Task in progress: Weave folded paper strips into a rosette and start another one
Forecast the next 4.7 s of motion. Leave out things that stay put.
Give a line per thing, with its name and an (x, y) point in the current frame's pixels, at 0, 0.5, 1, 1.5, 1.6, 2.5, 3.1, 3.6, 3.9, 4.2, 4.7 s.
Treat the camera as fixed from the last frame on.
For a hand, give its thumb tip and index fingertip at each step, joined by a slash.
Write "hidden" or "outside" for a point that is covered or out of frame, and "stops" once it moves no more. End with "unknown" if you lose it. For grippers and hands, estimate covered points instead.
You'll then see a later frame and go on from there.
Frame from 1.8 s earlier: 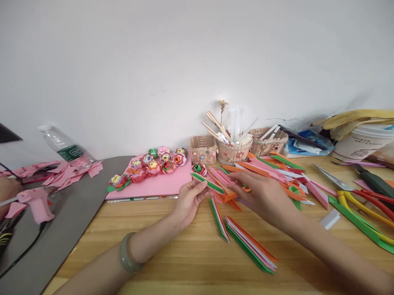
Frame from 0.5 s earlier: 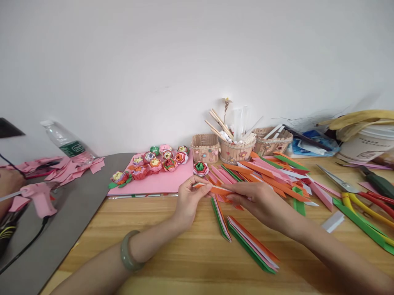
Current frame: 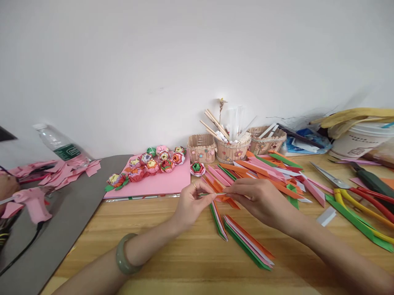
bundle of folded paper strips with orange outer layer: (215, 194) (218, 191) (218, 188) (216, 185) (214, 186) (206, 185) (207, 182) (209, 185) (207, 184) (205, 182) (199, 177)
stack of green, pink and orange folded strips: (248, 243) (248, 243) (240, 231) (243, 201) (237, 198) (211, 185) hidden hidden hidden hidden hidden
left hand: (217, 194)/(214, 194) (216, 192)/(218, 191) (214, 190)/(216, 189) (215, 188)/(213, 188) (214, 187)/(212, 188) (218, 192)/(211, 193) (214, 189)/(210, 189) (212, 186)/(207, 185) (212, 187)/(211, 183) (212, 186)/(213, 182) (199, 175)/(198, 177)
right hand: (231, 192)/(221, 197) (242, 225)/(246, 213) (258, 235)/(247, 234) (243, 201)/(242, 204) (239, 196)/(238, 199) (221, 191)/(217, 189) (219, 194)/(209, 186) (216, 189)/(209, 189) (221, 195)/(209, 186) (229, 200)/(210, 184) (215, 201)/(224, 203)

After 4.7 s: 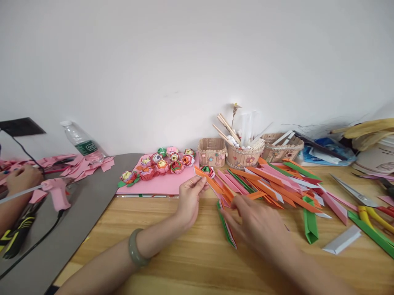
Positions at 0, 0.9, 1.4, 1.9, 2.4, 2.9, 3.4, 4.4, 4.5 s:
bundle of folded paper strips with orange outer layer: (209, 180) (208, 180) (219, 188) (218, 188) (221, 193) stops
stack of green, pink and orange folded strips: (227, 225) (228, 223) (224, 187) hidden hidden hidden hidden hidden hidden
left hand: (210, 179)/(208, 180) (208, 178)/(207, 180) (226, 195)/(227, 193) (225, 194)/(225, 192) (226, 197)/(224, 200) (225, 195)/(222, 194) (223, 193)/(218, 195) (225, 193)/(225, 191) (225, 193)/(224, 189)
right hand: (225, 206)/(234, 209) (232, 216)/(237, 229) (236, 209)/(224, 200) (228, 202)/(222, 199) (224, 201)/(227, 201) (224, 202)/(222, 204) (226, 208)/(218, 205) (226, 209)/(222, 210) (225, 210)/(221, 211)

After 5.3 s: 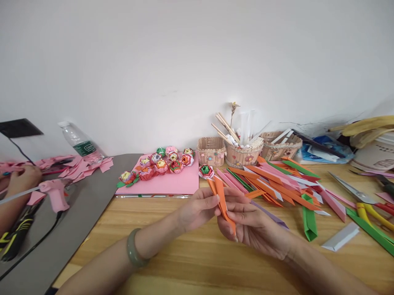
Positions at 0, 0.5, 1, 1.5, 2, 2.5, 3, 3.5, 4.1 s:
bundle of folded paper strips with orange outer layer: (222, 205) (218, 194) (225, 207) (225, 207) (225, 206) (225, 215) (230, 225) (246, 212) (301, 217)
left hand: (224, 196)/(238, 196) (227, 187)/(226, 204) (241, 205)/(235, 215) (239, 203)/(234, 215) (239, 203)/(233, 216) (243, 212)/(233, 225) (243, 216)/(244, 228) (264, 227)/(251, 230) (307, 230)/(292, 240)
right hand: (224, 210)/(218, 216) (236, 193)/(232, 190) (230, 197)/(228, 196) (232, 197)/(228, 189) (232, 195)/(231, 197) (229, 201)/(221, 189) (230, 206)/(238, 207) (248, 196)/(254, 201) (310, 212)/(313, 215)

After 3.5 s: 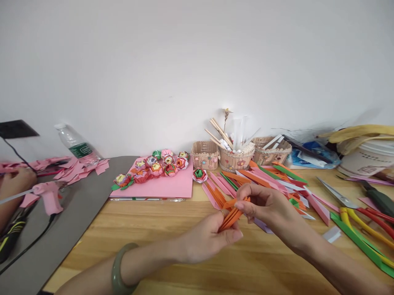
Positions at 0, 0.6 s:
bundle of folded paper strips with orange outer layer: (232, 216) (281, 221)
left hand: (247, 231)/(236, 233) (286, 233)/(273, 243)
right hand: (233, 201)/(240, 206) (288, 217)/(292, 220)

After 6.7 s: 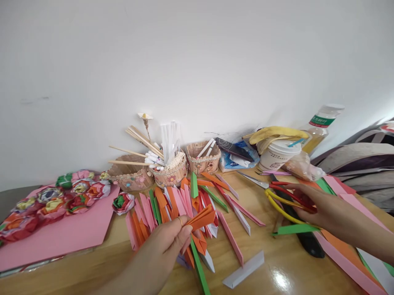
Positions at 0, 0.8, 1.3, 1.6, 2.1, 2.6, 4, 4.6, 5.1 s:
bundle of folded paper strips with orange outer layer: (197, 221) (195, 222) (192, 218) (193, 218) (192, 219) (193, 219) (163, 191) (122, 171) (131, 168)
yellow-handled scissors: (274, 193) (255, 191) stops
red-handled scissors: (287, 192) (278, 187) stops
long green folded paper strip: (297, 229) (279, 224) stops
left hand: (192, 222)/(191, 243) (191, 223)/(189, 245) (187, 220)/(185, 242) (188, 220)/(185, 241) (188, 219)/(185, 243) (191, 221)/(186, 244) (160, 193)/(176, 201) (126, 171)/(136, 176) (133, 170)/(146, 178)
right hand: (293, 205)/(279, 191) (227, 233)/(223, 237) (243, 209)/(248, 222) (236, 233)/(229, 233) (262, 182)/(250, 169) (240, 138)/(235, 128) (226, 192)/(204, 191) (259, 184)/(235, 183) (253, 166)/(243, 156)

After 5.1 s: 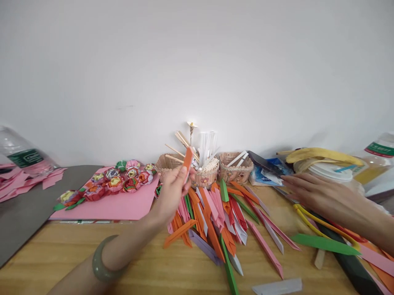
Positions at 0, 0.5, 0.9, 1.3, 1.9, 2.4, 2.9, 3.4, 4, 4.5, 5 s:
bundle of folded paper strips with orange outer layer: (187, 164) (211, 187) (223, 200) (222, 199) (227, 208) (225, 203) (223, 201) (215, 192) (218, 196) stops
left hand: (188, 166)/(195, 174) (210, 188)/(217, 199) (230, 201)/(226, 219) (227, 201)/(223, 218) (228, 210)/(224, 228) (215, 208)/(220, 214) (217, 206)/(220, 217) (221, 193)/(221, 208) (218, 200)/(223, 207) (216, 200)/(220, 205) (215, 194)/(216, 200)

